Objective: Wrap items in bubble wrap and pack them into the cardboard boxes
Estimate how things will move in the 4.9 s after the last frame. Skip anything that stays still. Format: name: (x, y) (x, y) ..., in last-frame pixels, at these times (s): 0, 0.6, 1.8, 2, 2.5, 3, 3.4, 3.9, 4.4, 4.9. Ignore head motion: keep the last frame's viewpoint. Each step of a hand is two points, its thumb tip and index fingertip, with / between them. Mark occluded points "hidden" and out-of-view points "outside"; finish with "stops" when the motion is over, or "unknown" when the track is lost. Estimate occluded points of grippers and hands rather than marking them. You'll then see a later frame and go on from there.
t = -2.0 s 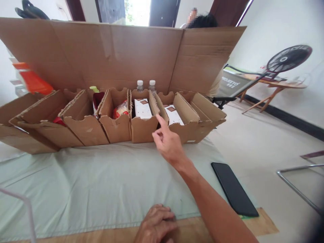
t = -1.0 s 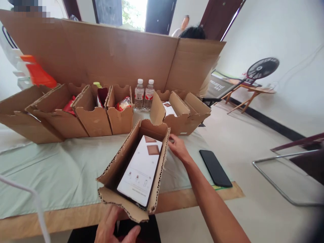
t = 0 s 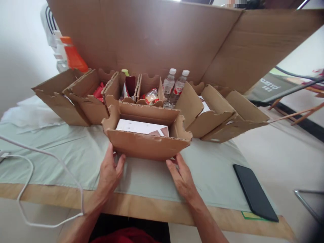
cardboard box with white carton: (146, 134) (156, 131) stops
long bubble wrap strip: hidden hidden (84, 174) (123, 193) (143, 174) (169, 183) (171, 185) (169, 184) (156, 179) (152, 175)
left hand: (123, 153)/(117, 142) (113, 177)/(116, 162) (75, 172)/(64, 156) (107, 175)/(108, 159) (128, 176)/(125, 161) (126, 177)/(128, 168) (133, 177)/(129, 180) (106, 163)/(102, 166) (110, 163)/(107, 154) (110, 167)/(109, 162)

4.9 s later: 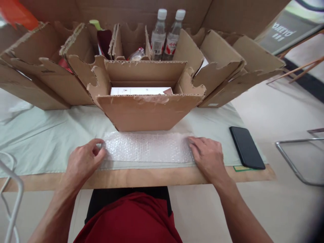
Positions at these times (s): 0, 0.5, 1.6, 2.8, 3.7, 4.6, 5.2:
long bubble wrap strip: (148, 148) (148, 149) (146, 147) (113, 155) (95, 145) (93, 146) (96, 145)
left hand: (102, 147)/(101, 142) (100, 144)/(97, 144) (136, 161)/(137, 145) (69, 113)/(68, 104) (95, 163)/(87, 148) (89, 169)/(91, 161) (84, 163)/(83, 156)
right hand: (195, 143)/(190, 138) (193, 142)/(190, 138) (146, 158)/(142, 146) (141, 184)/(145, 162) (122, 178)/(110, 168) (112, 169)/(104, 167) (109, 161)/(101, 156)

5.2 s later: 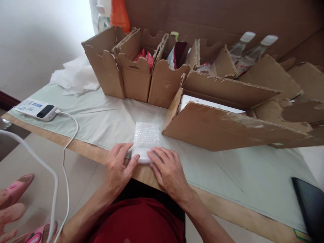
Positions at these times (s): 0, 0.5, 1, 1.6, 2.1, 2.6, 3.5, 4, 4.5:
cardboard box with white carton: (223, 115) (223, 115) (223, 115) (223, 115) (223, 115) (223, 115) (223, 115) (236, 120) (247, 95)
long bubble wrap strip: (146, 142) (153, 173) (150, 163) (164, 178) (180, 183) hidden hidden (271, 127) (296, 125)
left hand: (134, 155)/(133, 148) (145, 175)/(150, 162) (151, 169)/(147, 155) (154, 178)/(160, 163) (166, 188)/(171, 167) unknown
right hand: (154, 162)/(147, 154) (167, 180)/(165, 169) (157, 192)/(157, 172) (176, 180)/(175, 180) (195, 183)/(188, 173) unknown

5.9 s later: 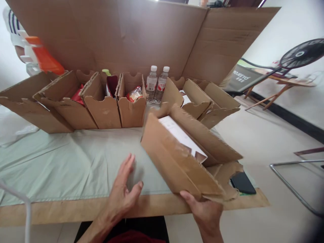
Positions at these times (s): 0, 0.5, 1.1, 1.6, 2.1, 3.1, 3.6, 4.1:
cardboard box with white carton: (186, 154) (170, 127) (162, 99) stops
cardboard box with snack bag: (132, 100) (132, 100) (132, 100) (132, 99) (131, 105) (136, 143) stops
black smartphone: (243, 183) (243, 183) (243, 183) (243, 183) (243, 183) (243, 183) (231, 166) (232, 164)
left hand: (136, 180)/(133, 158) (139, 185)/(146, 172) (140, 185)/(147, 173) (137, 184)/(143, 172) (125, 188)/(126, 173) (122, 176)/(103, 156) (121, 177)/(106, 161) (121, 178)/(106, 161)
right hand: (178, 186)/(213, 170) (171, 152)/(186, 141) (155, 135)/(154, 127) (135, 109)/(131, 103) (131, 112)/(132, 100) (170, 175)/(169, 157) (225, 168)/(239, 163) (226, 168)/(244, 159)

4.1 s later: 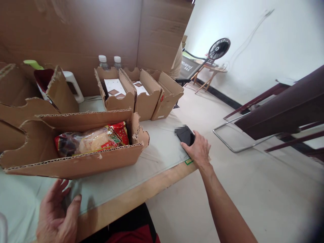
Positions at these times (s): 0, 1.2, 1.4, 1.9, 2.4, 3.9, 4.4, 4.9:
cardboard box with snack bag: (81, 145) (81, 145) (94, 142) (112, 134) (118, 129) (137, 116) stops
left hand: (82, 189)/(60, 177) (79, 188)/(58, 177) (77, 180)/(52, 166) (89, 173)/(76, 159) (93, 173)/(79, 159) (62, 195)/(57, 172) (32, 211)/(37, 201) (24, 221)/(2, 209)
right hand: (183, 142)/(193, 131) (167, 144)/(169, 133) (139, 163)/(140, 140) (134, 147)/(135, 142) (136, 149)/(139, 142) unknown

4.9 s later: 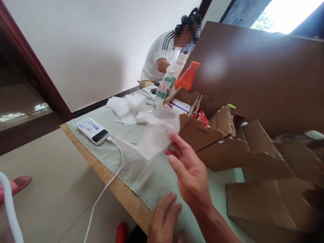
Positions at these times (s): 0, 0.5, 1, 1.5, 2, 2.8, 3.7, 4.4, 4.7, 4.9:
bubble wrap sheet: (154, 134) outside outside outside outside outside outside outside outside outside
left hand: (178, 227)/(179, 205) outside/(199, 214) (216, 234)/(204, 211) outside outside/(188, 225) (232, 221)/(224, 187) outside outside outside outside/(204, 242)
right hand: (169, 153)/(169, 134) outside outside outside outside outside outside outside outside outside

